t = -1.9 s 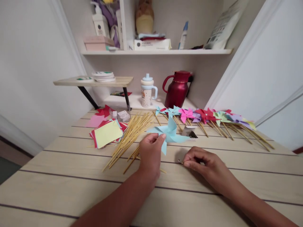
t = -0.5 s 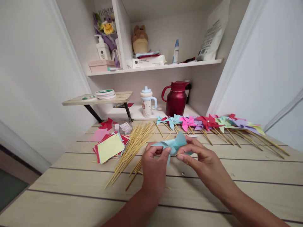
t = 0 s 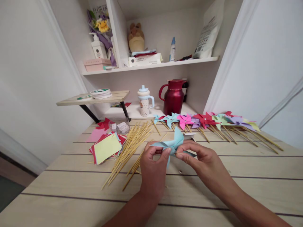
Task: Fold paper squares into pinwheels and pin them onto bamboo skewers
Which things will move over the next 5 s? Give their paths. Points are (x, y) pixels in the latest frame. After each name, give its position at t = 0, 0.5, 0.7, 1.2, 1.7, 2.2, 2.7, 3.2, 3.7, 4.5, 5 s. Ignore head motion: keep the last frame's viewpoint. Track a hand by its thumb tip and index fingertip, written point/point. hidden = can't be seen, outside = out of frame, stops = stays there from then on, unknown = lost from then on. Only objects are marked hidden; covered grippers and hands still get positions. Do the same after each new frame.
light blue paper pinwheel: (173, 145) (175, 145) (176, 146) (176, 146) (176, 148) (176, 146) (176, 146) (177, 146) (178, 146) (181, 146) (185, 157)
left hand: (169, 148)/(168, 151) (173, 151)/(173, 150) (173, 151)/(171, 150) (173, 152)/(170, 150) (172, 151)/(173, 155) (172, 151)/(176, 151) (170, 151)/(171, 150) (169, 151)/(174, 152) (171, 150)/(175, 153) (170, 150)/(172, 152) (173, 157)/(181, 158)
right hand: (177, 153)/(178, 157) (178, 152)/(179, 156) (178, 153)/(179, 157) (179, 153)/(180, 158) (179, 153)/(180, 157) (179, 154)/(179, 156) (179, 151)/(188, 139) (178, 149)/(186, 131) (177, 150)/(177, 137) (179, 150)/(186, 149) (186, 154)/(189, 157)

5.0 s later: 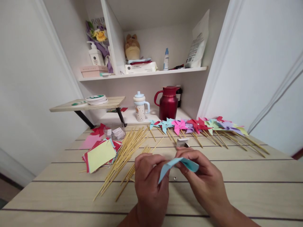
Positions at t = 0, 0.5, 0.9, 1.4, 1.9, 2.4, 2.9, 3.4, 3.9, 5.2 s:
light blue paper pinwheel: (177, 164) (186, 172) (179, 158) (183, 173) (187, 178) (187, 180) (187, 181) (187, 175) (186, 183) (184, 176)
left hand: (166, 164)/(173, 165) (171, 168)/(179, 170) (169, 160)/(170, 164) (166, 169)/(176, 170) (167, 172)/(179, 173) (170, 172)/(181, 174) (172, 174)/(183, 176) (171, 170)/(181, 172) (166, 175)/(180, 173) (165, 169)/(178, 167)
right hand: (179, 161)/(181, 163) (184, 166)/(186, 160) (178, 162)/(179, 160) (183, 166)/(183, 159) (186, 170)/(184, 173) (188, 172)/(185, 173) (188, 174)/(185, 175) (190, 172)/(184, 173) (190, 172)/(182, 173) (191, 169)/(182, 170)

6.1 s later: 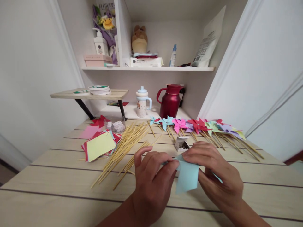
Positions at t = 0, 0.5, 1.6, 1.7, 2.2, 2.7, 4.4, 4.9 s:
light blue paper pinwheel: (187, 173) (189, 175) (189, 148) (191, 148) (197, 144) (207, 138) (205, 136) (204, 136)
left hand: (173, 165)/(180, 165) (173, 165)/(183, 166) (169, 161)/(169, 146) (166, 160)/(168, 145) (154, 149)/(161, 148) (123, 129)/(126, 129) unknown
right hand: (191, 163)/(185, 160) (192, 164)/(186, 164) (194, 149)/(193, 149) (195, 148)/(194, 149) (195, 144)/(198, 143) (203, 139)/(205, 138) stops

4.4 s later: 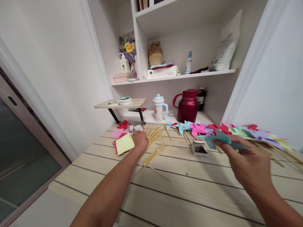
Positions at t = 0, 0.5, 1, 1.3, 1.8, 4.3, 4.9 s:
light blue paper pinwheel: (220, 139) (219, 140) (219, 140) (216, 141) (212, 142) stops
right hand: (218, 141)/(221, 141) (217, 141)/(221, 141) (217, 142)/(220, 142) (214, 143)/(216, 142) (210, 144)/(215, 144) (208, 145)/(212, 146) (208, 146)/(213, 145)

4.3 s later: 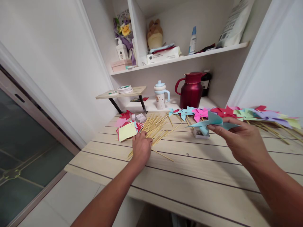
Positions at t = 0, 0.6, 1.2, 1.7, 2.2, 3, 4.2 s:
light blue paper pinwheel: (212, 123) (211, 124) (207, 127) (205, 127) (203, 129) (205, 129) (205, 127)
left hand: (151, 142)/(154, 143) (149, 141)/(152, 141) (148, 140)/(151, 142) (144, 127)/(147, 127) (158, 165)/(162, 149) (131, 154)/(131, 154) (152, 146)/(153, 150)
right hand: (208, 126)/(212, 126) (208, 126)/(213, 126) (204, 128)/(210, 130) (203, 129)/(209, 131) (201, 131)/(207, 131) (202, 131)/(208, 132) (201, 130)/(200, 129)

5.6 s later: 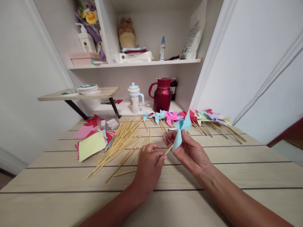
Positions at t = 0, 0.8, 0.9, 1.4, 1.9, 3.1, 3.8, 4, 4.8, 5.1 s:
light blue paper pinwheel: (182, 128) (173, 149) (170, 153) (168, 157) (166, 158) (164, 162) (163, 164) (163, 164) (169, 160) (170, 158)
bamboo skewer: (167, 152) (141, 146) (141, 146) (140, 143) (141, 143) (138, 142) (140, 142) (140, 142) (150, 147) (154, 148)
left hand: (164, 155)/(167, 157) (143, 147)/(143, 149) (142, 146)/(143, 148) (139, 142)/(145, 147) (144, 145)/(146, 143) (139, 140)/(145, 143) (141, 140)/(148, 145) (140, 140)/(148, 142) (149, 146)/(156, 150) (151, 151)/(157, 150)
right hand: (182, 129)/(180, 132) (171, 149)/(171, 148) (169, 151)/(170, 152) (168, 156)/(168, 157) (168, 157)/(165, 157) (170, 159)/(163, 157) (169, 159)/(162, 159) (168, 160)/(161, 159) (175, 154)/(167, 154) (175, 152)/(168, 153)

